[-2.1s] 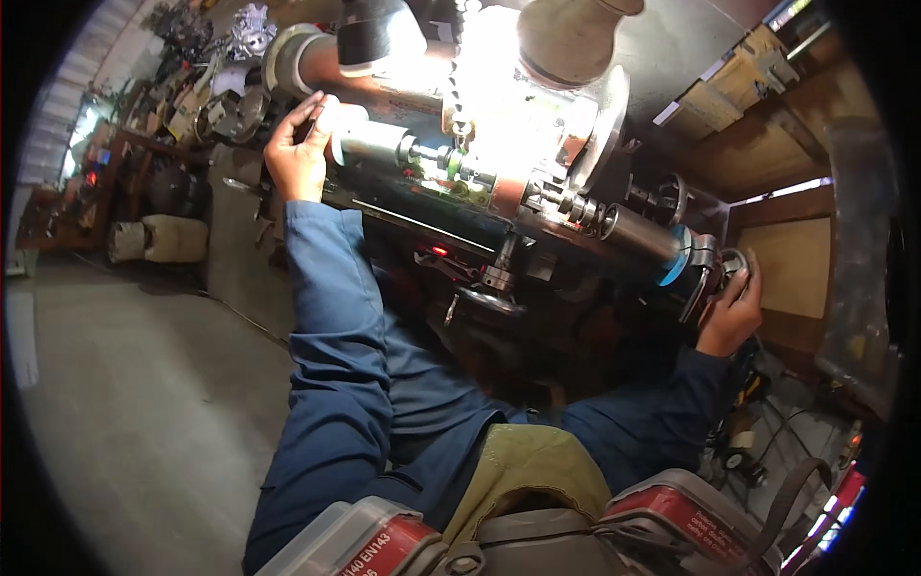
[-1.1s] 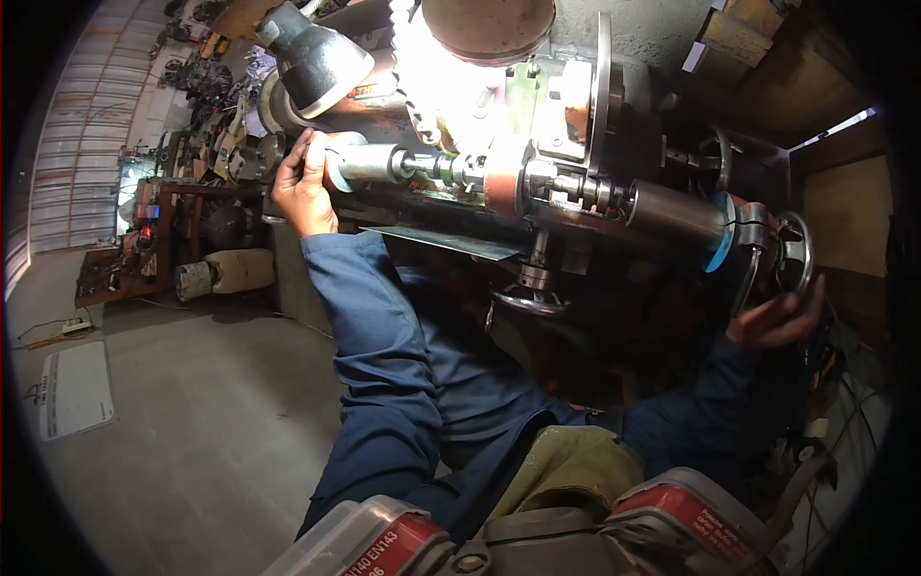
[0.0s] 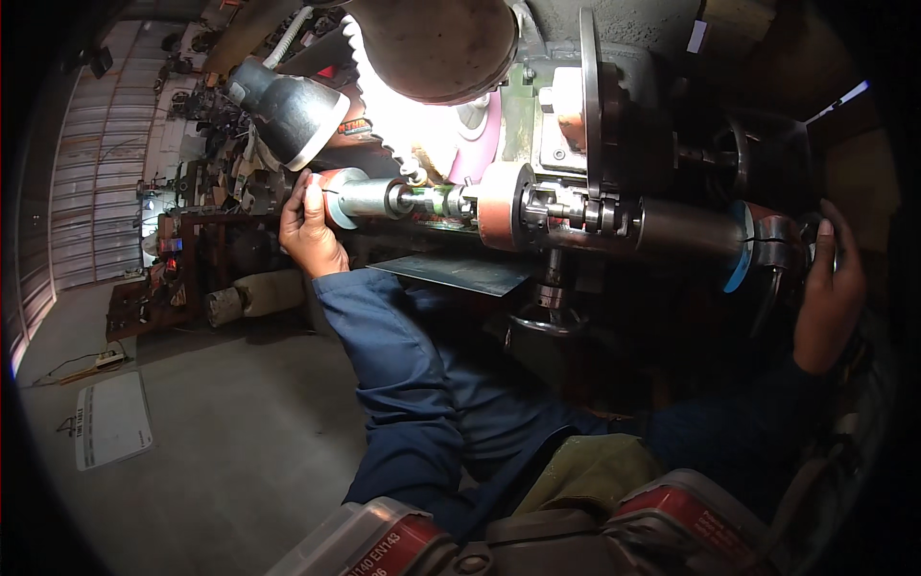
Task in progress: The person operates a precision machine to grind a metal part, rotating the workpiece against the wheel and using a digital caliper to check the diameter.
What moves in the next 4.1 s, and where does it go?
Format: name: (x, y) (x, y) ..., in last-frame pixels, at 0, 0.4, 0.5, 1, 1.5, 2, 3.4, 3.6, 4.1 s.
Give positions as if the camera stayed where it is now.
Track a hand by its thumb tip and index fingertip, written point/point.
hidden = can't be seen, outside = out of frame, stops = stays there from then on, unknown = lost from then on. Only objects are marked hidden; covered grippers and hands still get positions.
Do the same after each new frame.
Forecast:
chrome spoked spindle handwheel: (820, 252) (817, 256) (817, 253) (816, 249) (816, 249) (819, 251) (833, 233) (843, 235) (847, 238)
steel camshaft workpiece: (449, 202) (452, 203) (452, 202) (452, 201) (451, 200) (447, 202) (489, 191) (517, 184) (531, 180)
right hand: (828, 225)/(827, 204) (830, 277)/(836, 246) (830, 276)/(836, 244) (829, 228)/(827, 208) (831, 227)/(829, 211) (833, 261)/(835, 234) (830, 207)/(826, 204) (826, 205)/(824, 208) (829, 203)/(828, 211)

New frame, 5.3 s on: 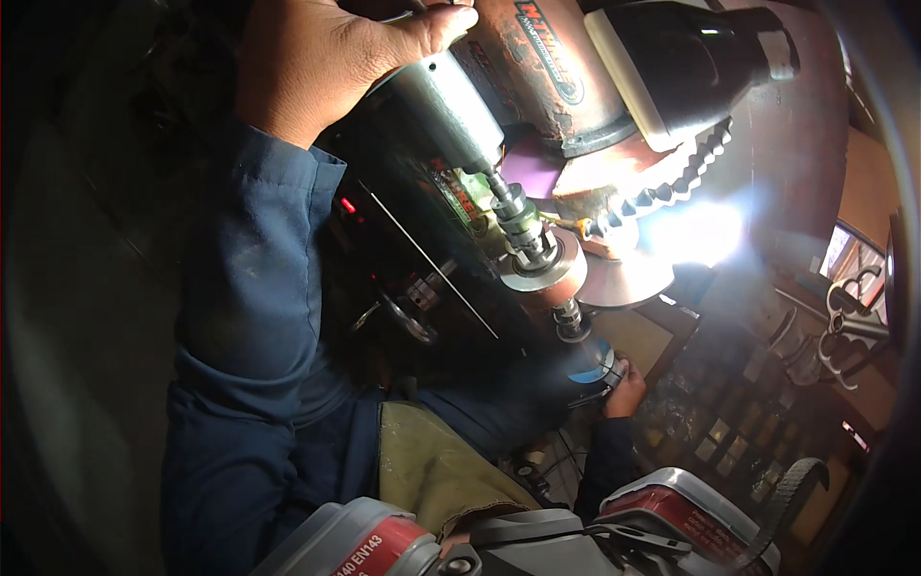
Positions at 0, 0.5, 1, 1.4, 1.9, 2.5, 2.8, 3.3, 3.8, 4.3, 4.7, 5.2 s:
steel camshaft workpiece: (521, 222) (517, 219) (516, 220) (513, 221) (515, 221) (519, 218) (522, 221) (523, 215) (531, 230) (561, 281) (576, 299) (565, 272)
left hand: (457, 5)/outside (455, 12)/outside (460, 2)/outside (458, 5)/outside (472, 2)/outside (463, 7)/outside (460, 18)/outside (478, 13)/outside (472, 9)/outside stops
right hand: (624, 359)/(617, 354) (614, 351)/(608, 352) (625, 360)/(618, 356) (632, 376)/(629, 370) (631, 374)/(625, 368) (611, 352)/(605, 351) (603, 353)/(602, 352) (608, 350)/(606, 350) (628, 355)/(620, 350) (624, 386)/(625, 372) (604, 393)/(617, 386) (578, 374)/(599, 377)

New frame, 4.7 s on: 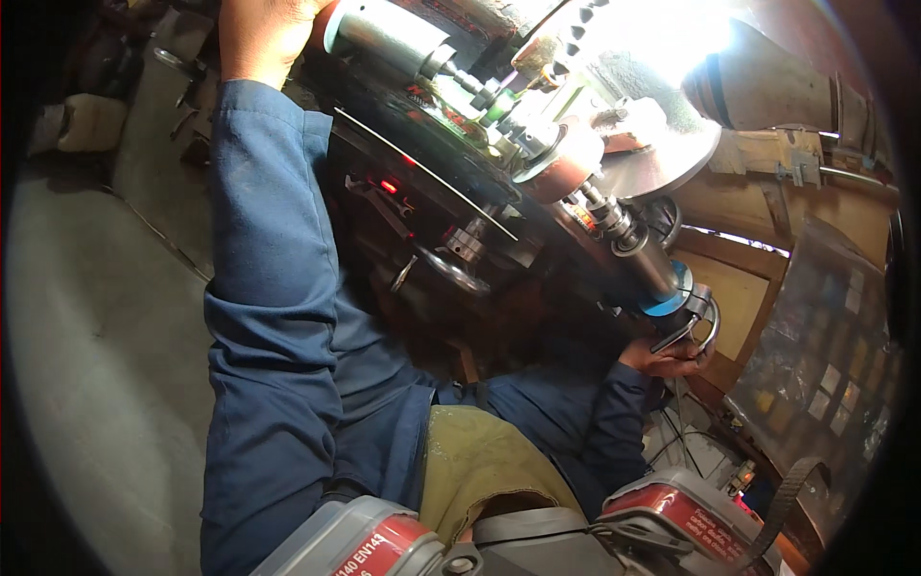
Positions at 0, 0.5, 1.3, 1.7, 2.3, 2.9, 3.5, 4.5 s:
green digital caliper: hidden hidden hidden hidden hidden (543, 502) (618, 495) (738, 371)
chrome spoked spindle handwheel: (702, 325) (697, 324) (703, 318) (701, 323) (695, 374) stops
steel camshaft workpiece: (499, 109) (510, 112) (556, 102) (566, 109) (454, 164) (454, 164) (454, 164) (463, 140)
right hand: (696, 349)/(712, 339) (664, 332)/(690, 334) (704, 340)/(713, 333) (697, 344)/(703, 330) (633, 391)/(674, 392) (538, 495)/(540, 494) (607, 492)/(598, 494) (709, 360)/(708, 375)

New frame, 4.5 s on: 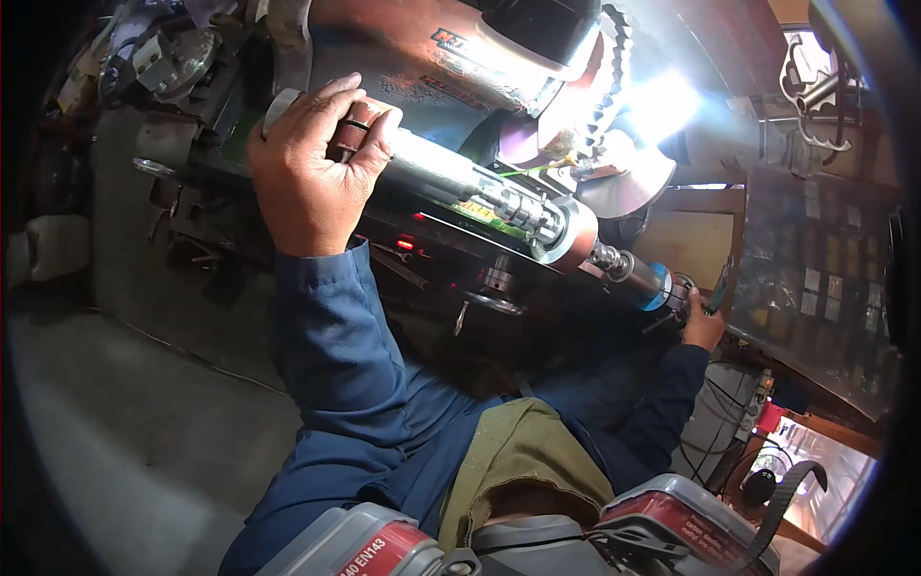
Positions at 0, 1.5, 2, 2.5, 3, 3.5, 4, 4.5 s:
green digital caliper: (718, 289) (576, 272) (554, 259) stops
left hand: (391, 118)/(365, 95) (398, 121)/(375, 85) (402, 117)/(380, 82) (402, 121)/(381, 89) (409, 121)/(390, 86) stops
right hand: (694, 289)/(698, 300) (586, 320)/(550, 293) (568, 295)/(524, 291) (554, 287)/(511, 286) stops

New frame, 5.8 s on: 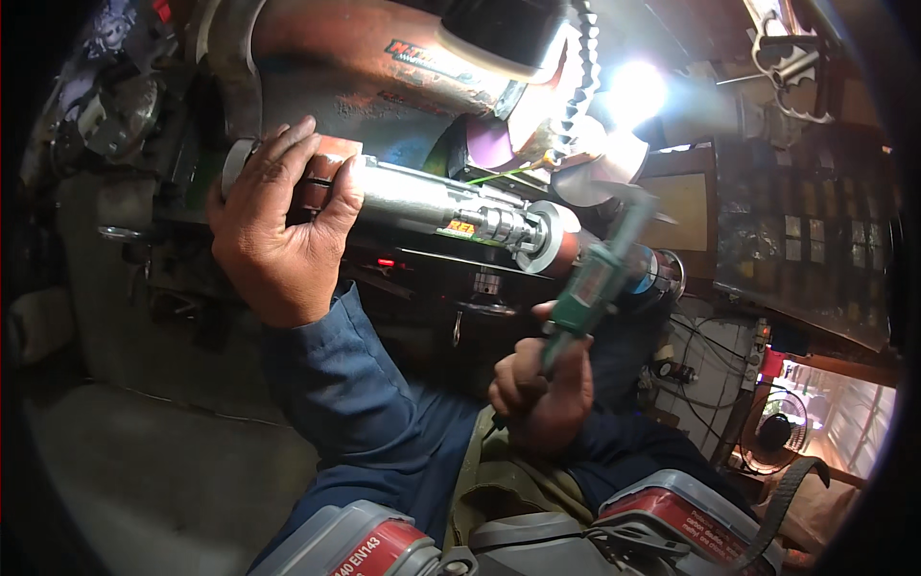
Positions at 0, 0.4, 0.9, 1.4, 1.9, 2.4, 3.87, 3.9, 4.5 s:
green digital caliper: (590, 288) (733, 345) (740, 387) (681, 405) (614, 413) (611, 406) hidden hidden hidden
left hand: (346, 163)/(315, 127) (312, 148)/(306, 119) (252, 105)/(245, 96) (215, 92)/(213, 83) (198, 79)/(195, 72) (191, 74)/(191, 66) (288, 105)/(281, 121) stops
right hand: (596, 338)/(542, 306) (721, 373)/(677, 374) (731, 408)/(713, 395) (676, 414)/(665, 413) (617, 422)/(605, 428) (615, 415)/(615, 420) (501, 307)/(463, 274) (502, 308)/(462, 274) (487, 316)/(452, 288)

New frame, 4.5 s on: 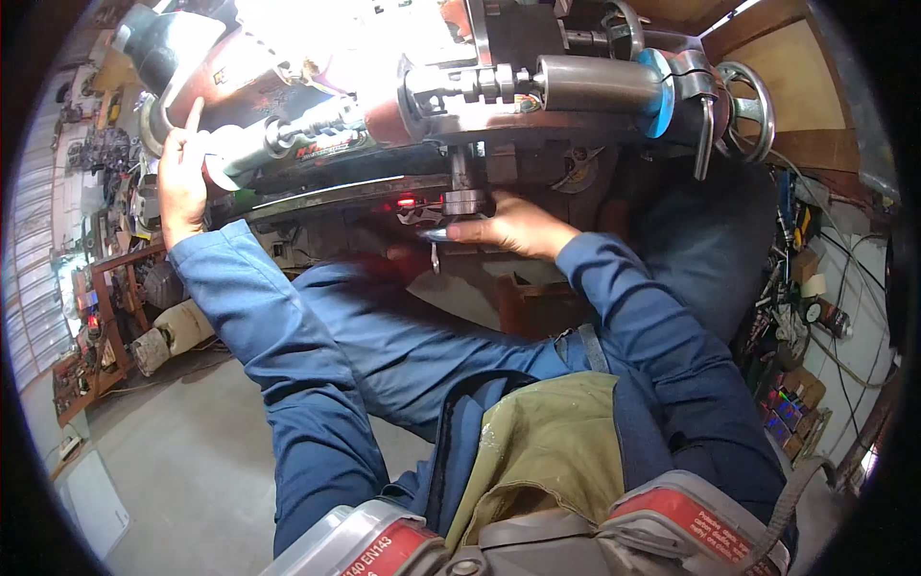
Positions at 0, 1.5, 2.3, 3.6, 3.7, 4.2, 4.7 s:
steel camshaft workpiece: (325, 121) (325, 121) (363, 102) (354, 99) (354, 102) (344, 112) (366, 92)
left hand: (199, 136)/(201, 145) (201, 134)/(208, 138) (211, 120)/(216, 122) (208, 146)/(196, 142) (208, 143)/(197, 139) stops
right hand: (462, 235)/(458, 209) (468, 244)/(486, 208) (721, 133)/(754, 104) (715, 139)/(734, 109) (721, 142)/(742, 116) (758, 96)/(767, 71) (732, 51)/(726, 56)

